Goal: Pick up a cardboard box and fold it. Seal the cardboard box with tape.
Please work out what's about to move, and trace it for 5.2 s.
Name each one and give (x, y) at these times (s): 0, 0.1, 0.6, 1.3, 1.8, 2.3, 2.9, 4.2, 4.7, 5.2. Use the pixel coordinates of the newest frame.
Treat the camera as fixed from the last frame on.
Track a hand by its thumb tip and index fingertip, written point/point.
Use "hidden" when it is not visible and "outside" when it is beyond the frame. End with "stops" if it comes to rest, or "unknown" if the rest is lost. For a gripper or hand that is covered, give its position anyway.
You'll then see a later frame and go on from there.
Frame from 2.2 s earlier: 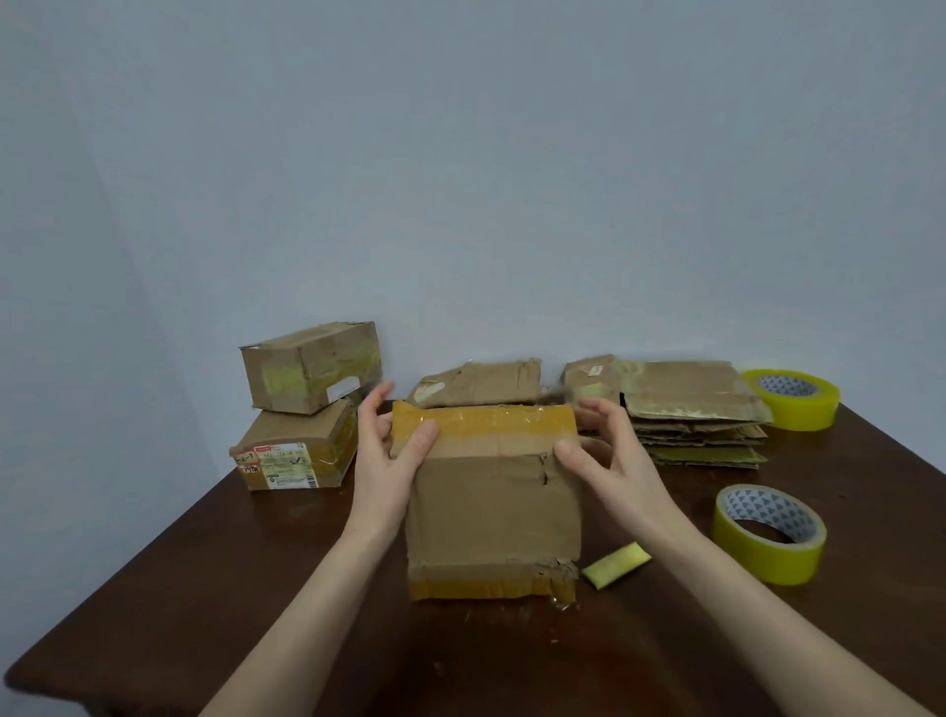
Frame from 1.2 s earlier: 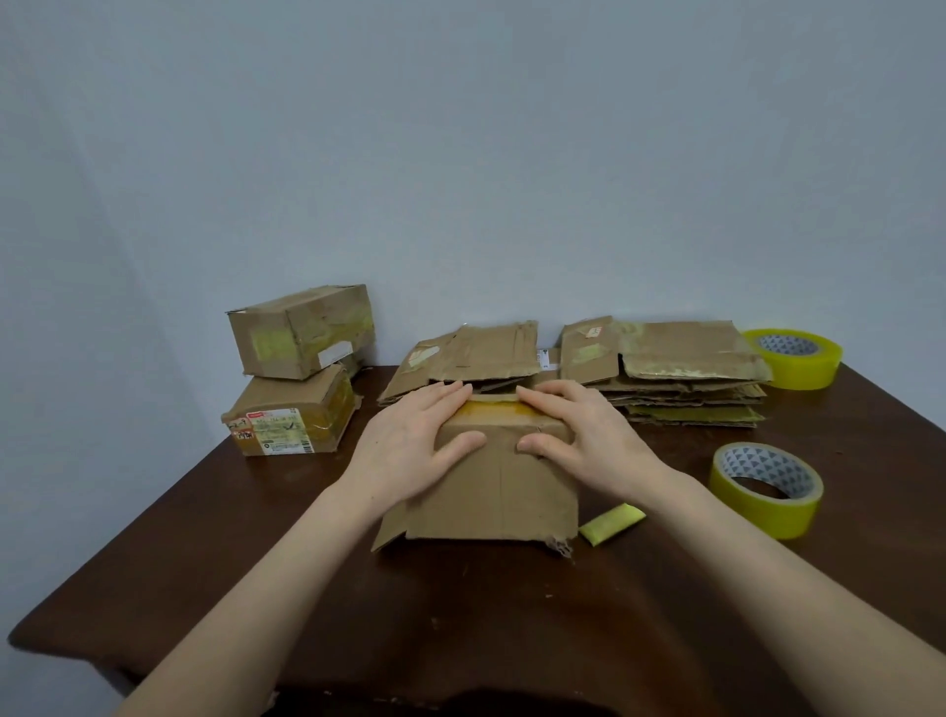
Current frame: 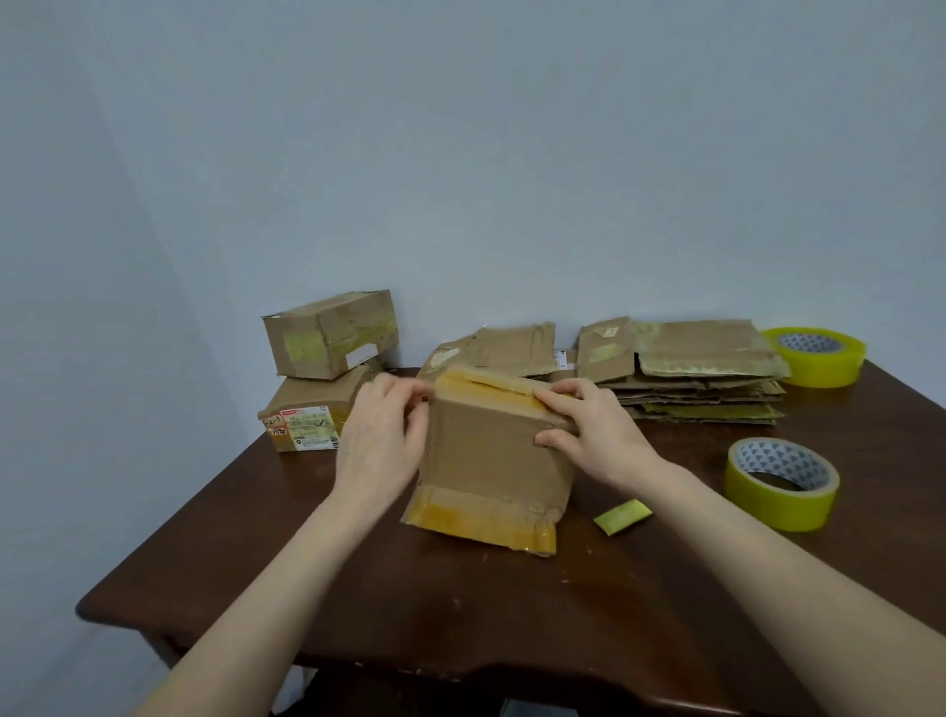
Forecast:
cardboard box with orange tape: (491, 458) (504, 454) (540, 463) (551, 462) (558, 465) (551, 461) (543, 460) (543, 460) (543, 460) (555, 468)
thin yellow tape roll: (780, 482) (780, 482) (780, 482) (780, 482) (793, 500) (622, 355) (565, 364) (569, 366) (559, 368) (570, 368)
left hand: (419, 399)/(427, 386) (448, 375)/(451, 344) (529, 429)/(522, 374) (551, 433)/(544, 378) (549, 430)/(537, 377) (540, 427)/(537, 386) (531, 336)/(531, 346) (441, 384)/(450, 396) (450, 399)/(451, 382) (551, 433)/(516, 375)
right hand: (534, 433)/(533, 386) (542, 425)/(536, 378) (553, 431)/(557, 386) (561, 430)/(560, 386) (713, 473)/(744, 433) (617, 321)/(603, 317) (541, 331)/(549, 345) (526, 347)/(536, 326) (515, 355)/(535, 333) (550, 354)/(561, 326)

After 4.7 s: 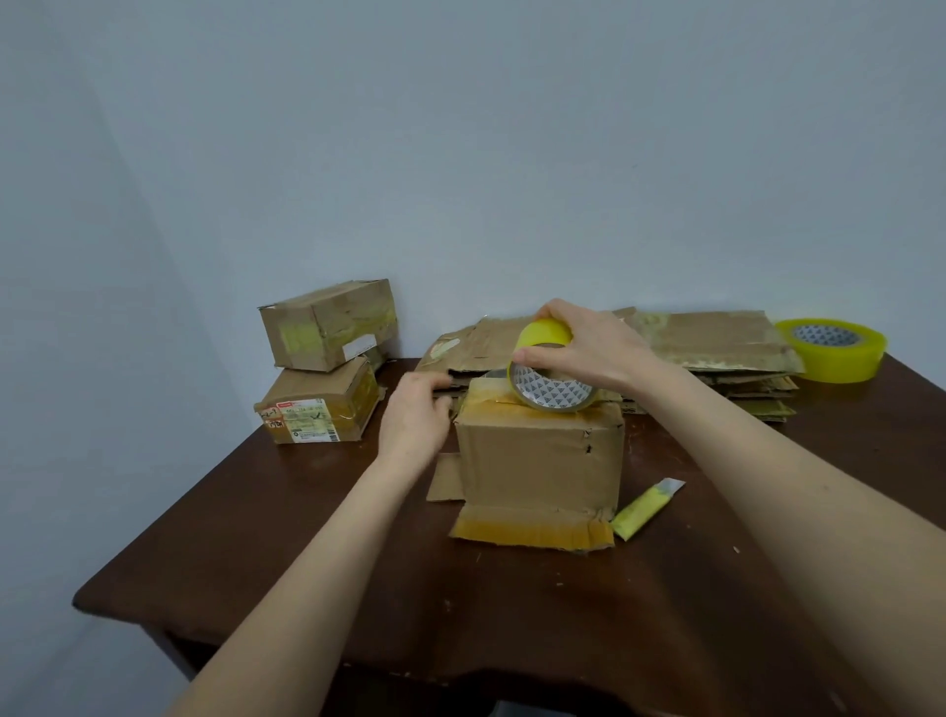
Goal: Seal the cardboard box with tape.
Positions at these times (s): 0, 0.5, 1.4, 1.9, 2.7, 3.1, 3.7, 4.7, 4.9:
cardboard box with orange tape: (537, 463) (550, 468) (548, 467) (556, 468) (554, 466) (542, 460) (486, 447) stops
thin yellow tape roll: (553, 367) (563, 365) (599, 371) (603, 364) (679, 429) (671, 436) (604, 439) (640, 437) (631, 435)
left hand: (446, 394)/(447, 376) (548, 431)/(514, 369) (543, 443)/(510, 372) (580, 448)/(548, 366) (560, 443)/(575, 390) (583, 433)/(600, 393) (570, 432)/(568, 374) (566, 442)/(564, 386) (587, 465)/(585, 456)
right hand: (510, 350)/(532, 326) (547, 349)/(560, 320) (562, 344)/(571, 317) (596, 348)/(609, 339) (651, 395)/(656, 373) (647, 403)/(651, 388) (602, 425)/(603, 392) (602, 398)/(613, 378) (602, 375)/(601, 379)

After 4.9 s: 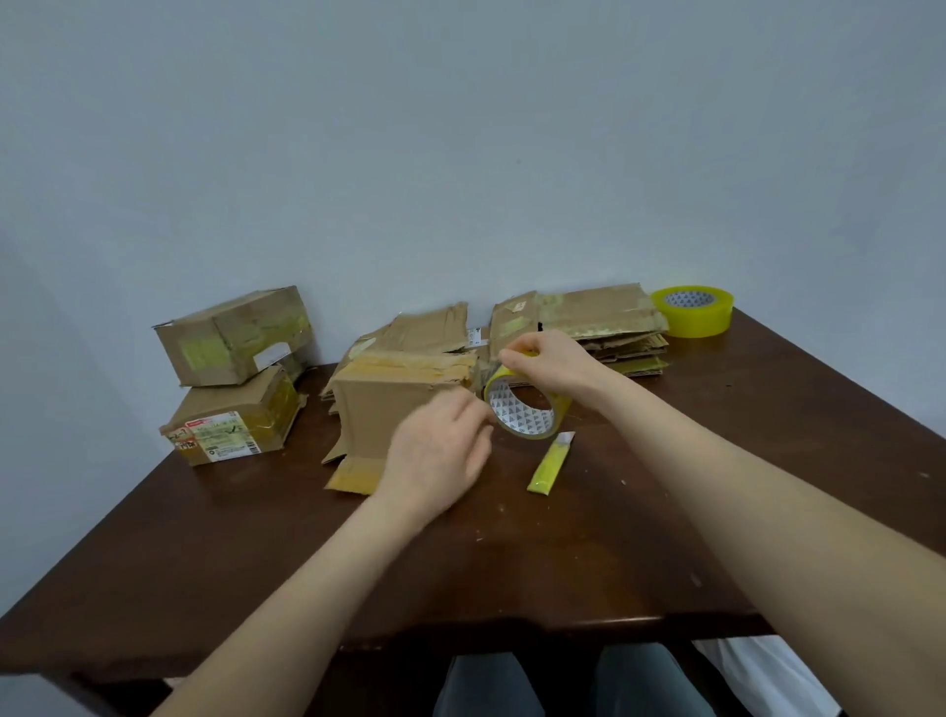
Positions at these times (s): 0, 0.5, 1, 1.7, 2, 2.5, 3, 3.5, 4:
thin yellow tape roll: (526, 398) (539, 404) (535, 408) (530, 421) (548, 411) (545, 417) stops
yellow utility knife: (551, 463) (560, 463) (446, 346) (472, 375) (485, 376) (481, 390) (500, 373) (488, 371) (485, 390)
left hand: (489, 428)/(488, 421) (543, 473)/(550, 469) (443, 354)/(441, 360) (472, 384)/(466, 402) (484, 381)/(479, 398) (478, 390)/(470, 400) (497, 376)/(498, 377) (482, 384)/(490, 362) (482, 402)/(476, 394)
right hand: (498, 349)/(500, 354) (518, 355)/(513, 355) (504, 374)/(513, 364) (509, 393)/(512, 371) (534, 385)/(534, 374) (526, 378)/(527, 385) (526, 374)/(527, 381) (528, 374)/(528, 383) (534, 373)/(531, 383)

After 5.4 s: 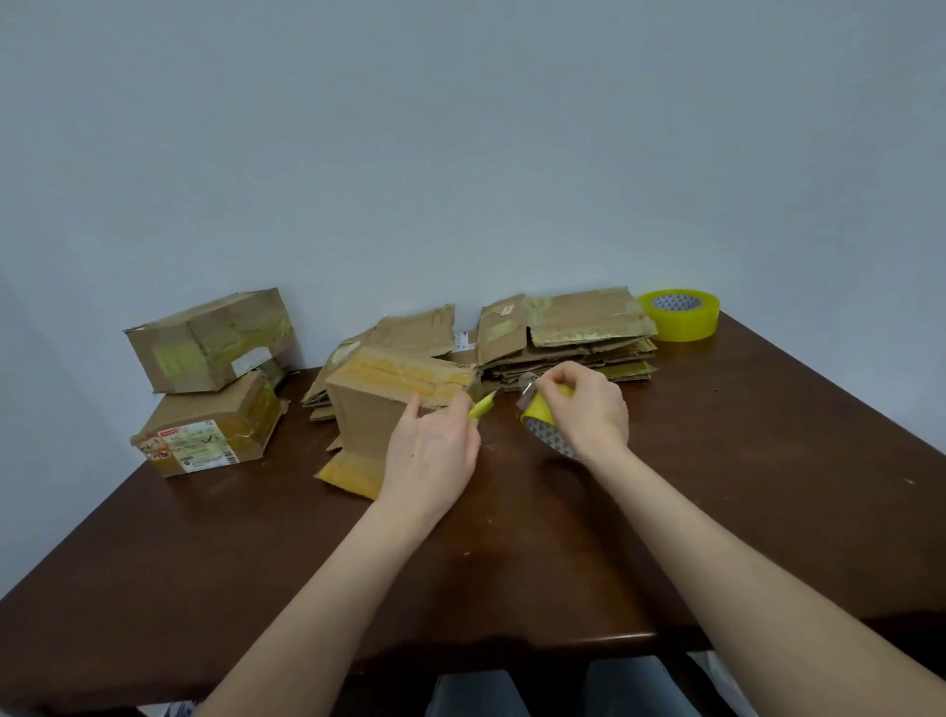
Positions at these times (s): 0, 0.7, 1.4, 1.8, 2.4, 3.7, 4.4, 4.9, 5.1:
cardboard box with orange tape: (387, 418) (404, 418) (404, 418) (404, 418) (404, 418) (404, 418) (402, 427) (408, 434) (411, 433)
thin yellow tape roll: (551, 420) (615, 383) (622, 383) (610, 401) (604, 394) (592, 388) (692, 440) stops
yellow utility knife: (482, 405) (566, 475) stops
left hand: (475, 417)/(472, 411) (601, 347)/(586, 343) (627, 340)/(628, 344) (610, 346)/(591, 311) (597, 370)/(598, 354) (576, 351)/(576, 356) (373, 320)/(366, 314) (381, 360)/(354, 380) (367, 365)/(359, 389)
right hand: (543, 373)/(541, 383) (638, 342)/(625, 344) (622, 367)/(637, 343) (629, 370)/(628, 340) (615, 374)/(610, 346) (598, 360)/(600, 337) (460, 349)/(473, 323) (442, 373)/(484, 362) (442, 374)/(456, 388)

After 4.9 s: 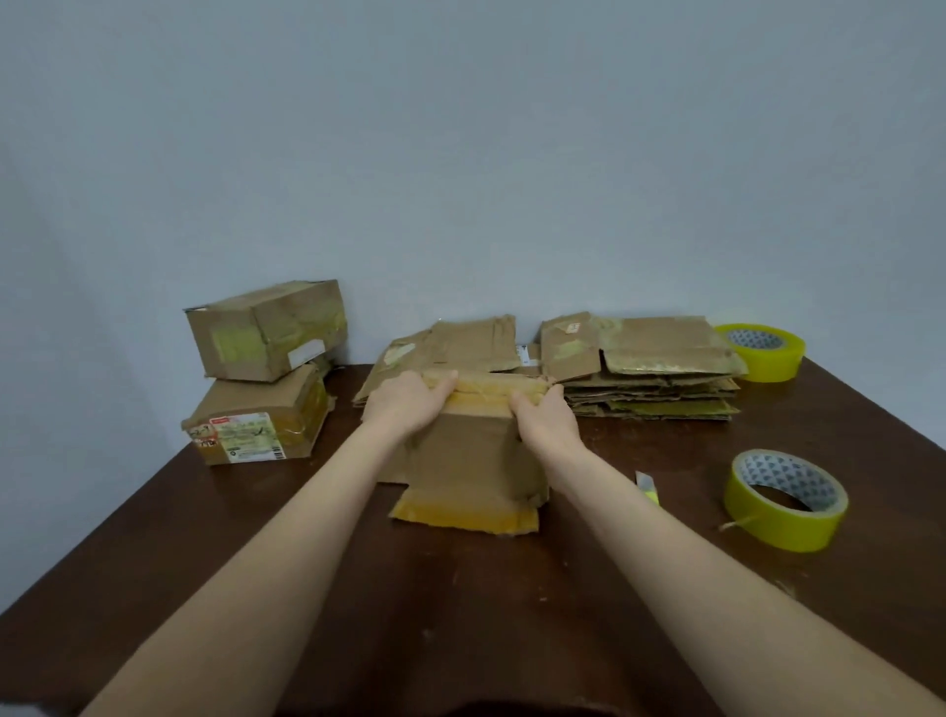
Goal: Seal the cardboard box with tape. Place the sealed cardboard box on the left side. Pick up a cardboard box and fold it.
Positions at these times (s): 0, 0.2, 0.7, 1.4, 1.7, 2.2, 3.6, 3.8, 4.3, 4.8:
cardboard box with orange tape: (470, 451) (473, 450) (478, 452) (189, 485) (197, 501) (171, 499) stops
brown cardboard box with clear tape: (451, 346) (451, 346) (451, 346) (451, 346) (451, 346) (452, 349) (473, 441) (474, 440) (477, 440) (481, 455)
left hand: (453, 370)/(416, 387) (438, 374)/(422, 397) (425, 390)/(397, 366) (78, 497)/(84, 479) (182, 429)/(182, 400) (427, 359)/(408, 351) (423, 396)/(410, 369) (442, 391)/(378, 322) (444, 401)/(397, 344) (489, 428)/(476, 354)
right hand: (517, 391)/(559, 383) (518, 393)/(526, 408) (528, 394)/(545, 439) (204, 520)/(240, 478) (280, 482)/(293, 434) (503, 338)/(527, 342) (523, 404)/(513, 416) (520, 396)/(566, 326) (511, 412)/(552, 311) (501, 419)/(508, 353)

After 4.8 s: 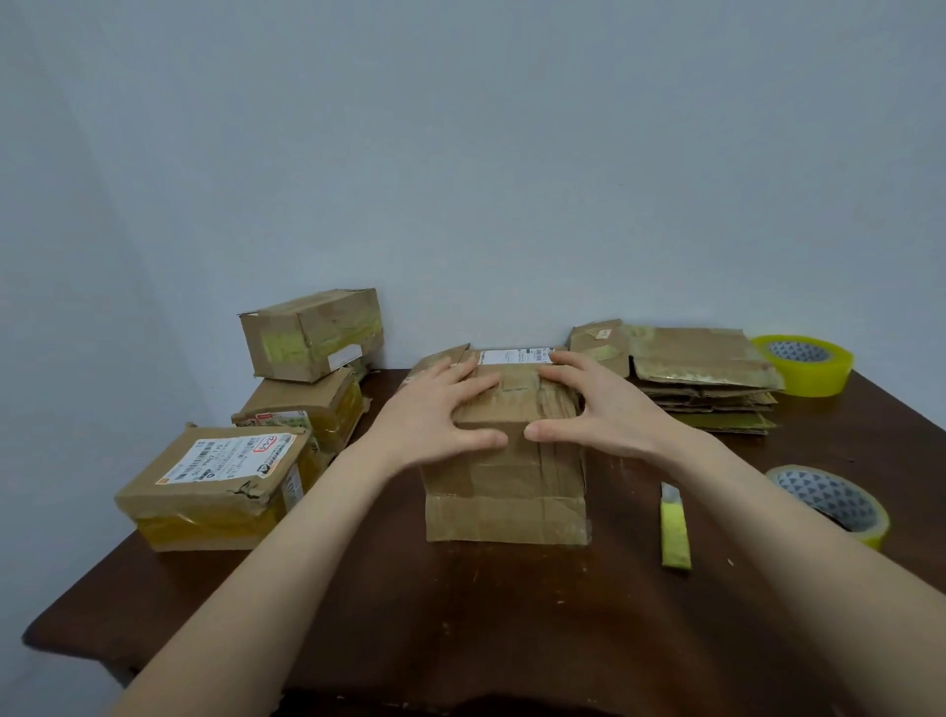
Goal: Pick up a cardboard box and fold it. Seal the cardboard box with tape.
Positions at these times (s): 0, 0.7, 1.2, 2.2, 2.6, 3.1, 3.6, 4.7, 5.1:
brown cardboard box with clear tape: (504, 458) (518, 478) (517, 480) (557, 495) (548, 486) (554, 479) (554, 479) (554, 479) (588, 478)
thin yellow tape roll: (829, 504) (829, 504) (829, 504) (742, 470) (556, 387) (535, 377) (560, 374) (570, 377) (583, 377)
left hand: (511, 432)/(502, 361) (510, 465)/(510, 392) (521, 466)/(521, 394) (536, 461)/(535, 404) (502, 428)/(494, 373) (485, 350)/(492, 372) (453, 353)/(459, 378) (480, 403)/(477, 422) (590, 426)/(545, 354)
right hand: (523, 424)/(532, 360) (513, 455)/(517, 393) (514, 452)/(521, 396) (766, 483)/(769, 453) (533, 338)/(524, 343) (532, 390)/(542, 347) (532, 346)/(534, 323) (538, 351)/(553, 329) (551, 354)/(560, 327)

